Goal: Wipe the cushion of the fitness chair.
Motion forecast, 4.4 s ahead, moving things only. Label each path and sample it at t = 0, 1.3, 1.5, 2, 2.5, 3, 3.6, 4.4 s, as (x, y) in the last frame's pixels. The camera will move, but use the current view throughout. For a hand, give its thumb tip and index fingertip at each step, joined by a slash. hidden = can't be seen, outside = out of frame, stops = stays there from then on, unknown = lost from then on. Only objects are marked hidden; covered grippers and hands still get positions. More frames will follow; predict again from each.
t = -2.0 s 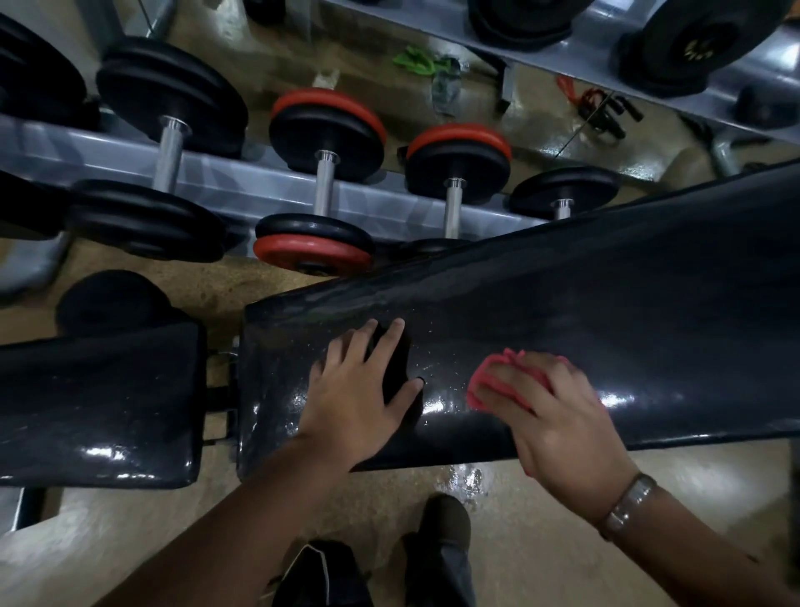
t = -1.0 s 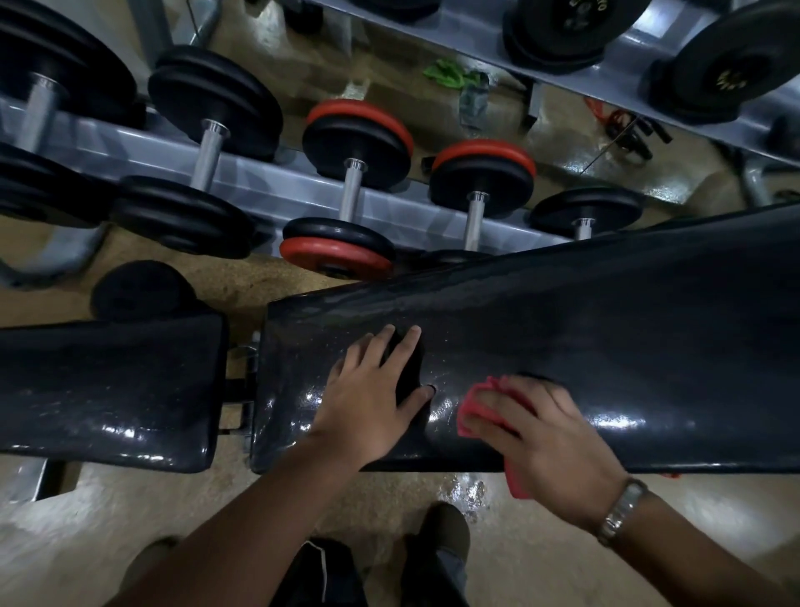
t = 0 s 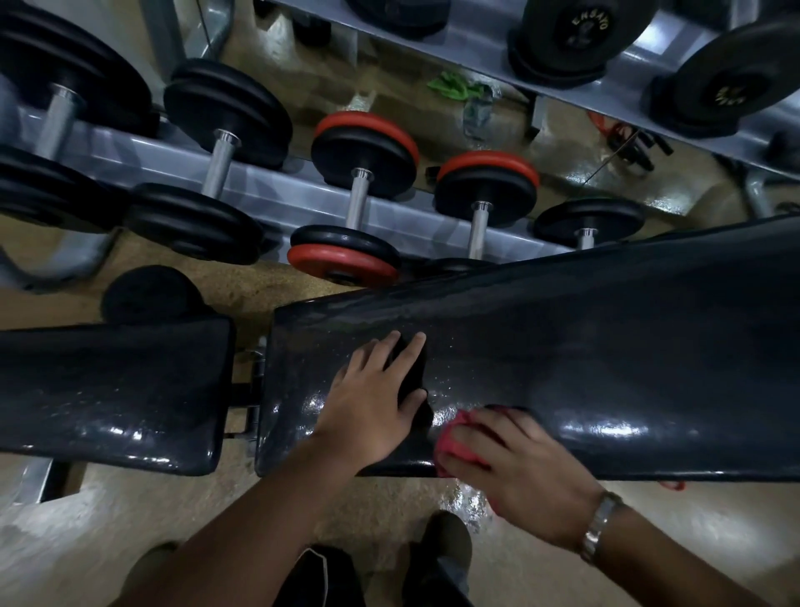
pink cleaning cloth: (462, 444) (438, 437) (458, 414) (437, 421) (456, 389) (450, 341) (445, 329) (445, 310)
left hand: (424, 387)/(418, 325) (402, 398)/(396, 323) (403, 399)/(392, 320) (408, 363)/(399, 311) (405, 368)/(398, 317) (400, 371)/(396, 323) (367, 400)/(357, 348) (370, 401)/(358, 344)
right hand: (490, 477)/(446, 455) (459, 472)/(418, 457) (468, 457)/(428, 415) (447, 454)/(410, 434) (465, 410)/(430, 389) (457, 345)/(436, 317) (449, 331)/(418, 320) (447, 301)/(427, 289)

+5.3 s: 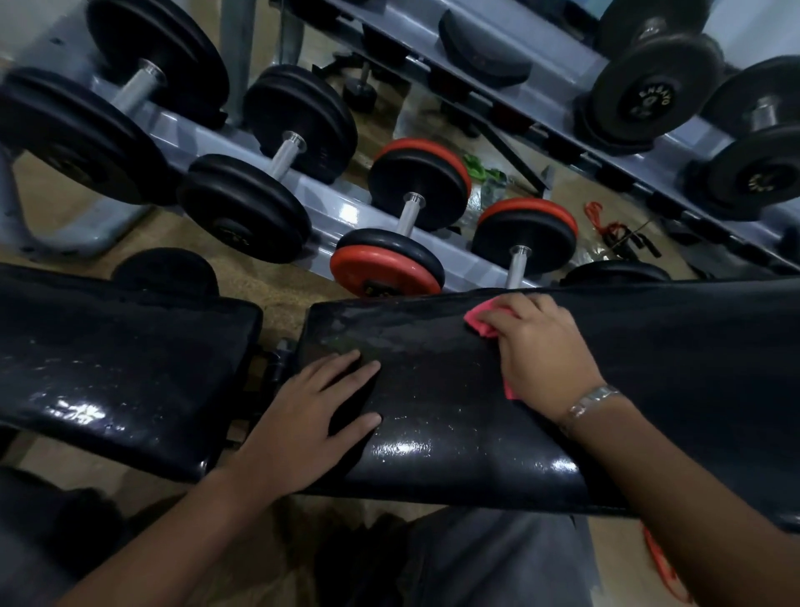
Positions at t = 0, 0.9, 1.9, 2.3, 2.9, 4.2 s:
pink cleaning cloth: (495, 329) (462, 424) (434, 438) (406, 441) (421, 379) (394, 339)
left hand: (375, 414)/(374, 358) (372, 412)/(374, 353) (358, 409)/(359, 351) (348, 407)/(350, 351) (343, 407)/(345, 352) (320, 397)/(315, 345)
right hand: (504, 343)/(474, 321) (492, 451)/(445, 442) (453, 480)/(406, 458) (430, 474)/(385, 459) (434, 410)/(400, 367) (405, 329)/(369, 325)

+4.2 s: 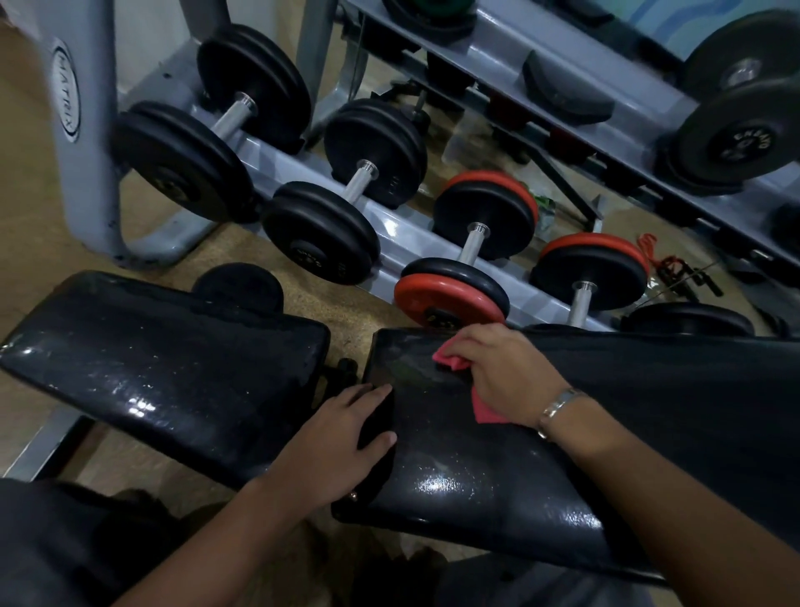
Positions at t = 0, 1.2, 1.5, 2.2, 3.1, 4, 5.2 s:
pink cleaning cloth: (468, 373) (466, 395) (459, 440) (415, 476) (375, 443) (372, 431) (395, 362)
left hand: (395, 427)/(389, 372) (378, 419)/(375, 374) (350, 420)/(368, 381) (333, 443)/(367, 381) (325, 432)/(349, 390) (333, 431)/(357, 396) (336, 436)/(358, 398)
right hand: (480, 364)/(441, 356) (482, 410)/(446, 392) (480, 457)/(440, 446) (436, 521)/(394, 506) (384, 484)/(366, 474) (384, 438)/(362, 431) (393, 347)/(371, 334)

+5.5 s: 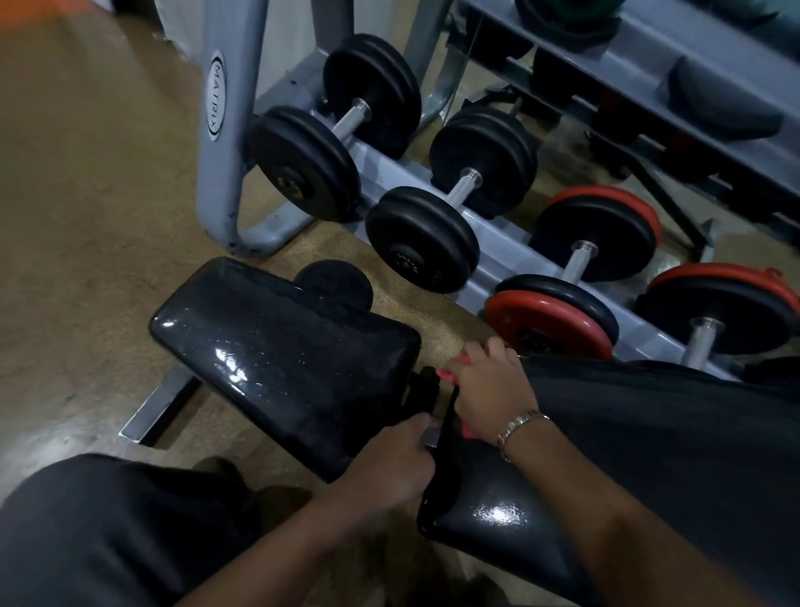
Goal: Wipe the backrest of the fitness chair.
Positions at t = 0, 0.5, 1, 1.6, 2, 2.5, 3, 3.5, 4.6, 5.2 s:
pink cleaning cloth: (458, 386) (361, 422) (353, 434) (325, 444) (312, 451) (316, 423) (334, 433) (382, 401) (388, 348) (379, 359)
left hand: (421, 458)/(445, 439) (290, 323)/(306, 325) (170, 336)/(184, 299) (169, 333)/(190, 296) (164, 335)/(193, 300) (162, 333)/(186, 294) (164, 330)/(185, 294) (177, 338)/(192, 295) (179, 346)/(190, 297) (193, 345)/(220, 306)
right hand: (461, 384)/(448, 364) (374, 422)/(358, 387) (359, 445)/(351, 408) (338, 466)/(321, 436) (323, 450)/(311, 423) (327, 408)/(316, 383) (345, 426)/(333, 398) (395, 377)/(378, 359) (395, 340)/(372, 332) (391, 359)/(365, 348)

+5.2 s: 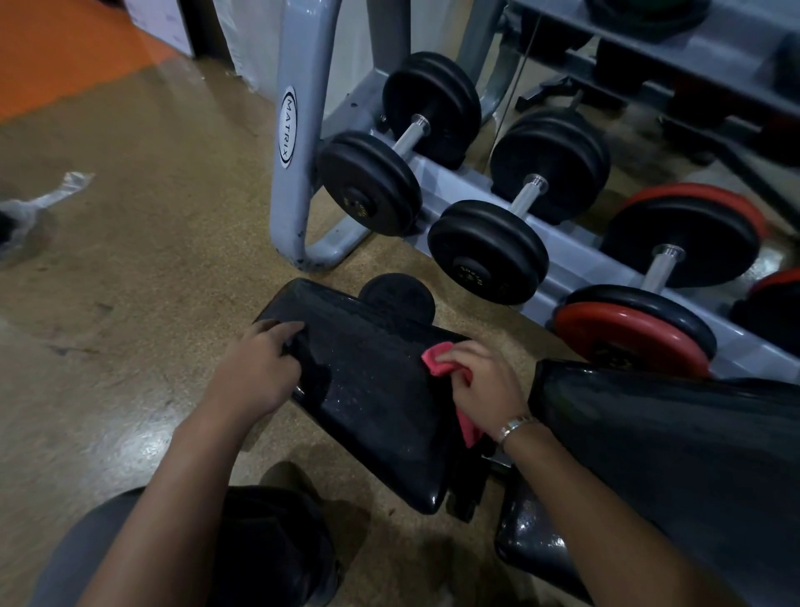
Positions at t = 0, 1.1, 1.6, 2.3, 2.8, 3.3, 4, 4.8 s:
pink cleaning cloth: (450, 375) (425, 367) (439, 365) (416, 370) (406, 368) (372, 410) (351, 401) (392, 382)
left hand: (285, 365)/(303, 326) (288, 366)/(307, 329) (292, 364)/(306, 326) (286, 364)/(307, 323) (283, 365)/(307, 325) (258, 358)/(271, 325) (262, 360)/(272, 324) (270, 360)/(272, 313)
right hand: (462, 375)/(436, 365) (437, 372)/(413, 363) (435, 349)/(416, 341) (429, 373)/(404, 364) (417, 380)/(394, 369) (371, 426)/(354, 404) (356, 415)/(338, 396) (383, 353)/(368, 341)

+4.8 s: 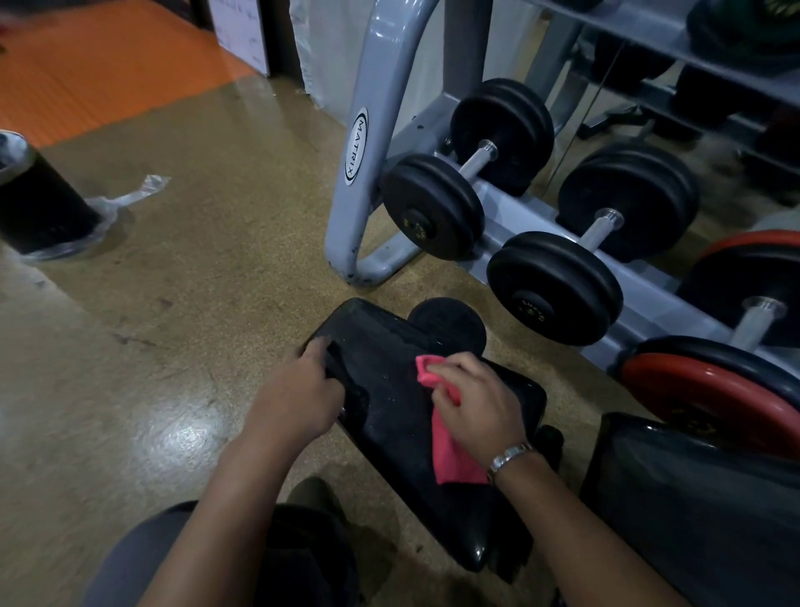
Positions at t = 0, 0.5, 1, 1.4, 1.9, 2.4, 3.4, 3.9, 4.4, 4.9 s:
pink cleaning cloth: (444, 419) (448, 387) (428, 392) (412, 397) (395, 445) (402, 400) (386, 412) (430, 381) (378, 388) (375, 402)
right hand: (437, 386)/(421, 371) (454, 344)/(454, 347) (431, 370)/(431, 352) (413, 404)/(404, 381) (401, 471)/(382, 448) (405, 404)/(393, 381) (394, 422)/(373, 407) (426, 354)/(412, 344) (381, 404)/(367, 385) (381, 411)/(365, 392)

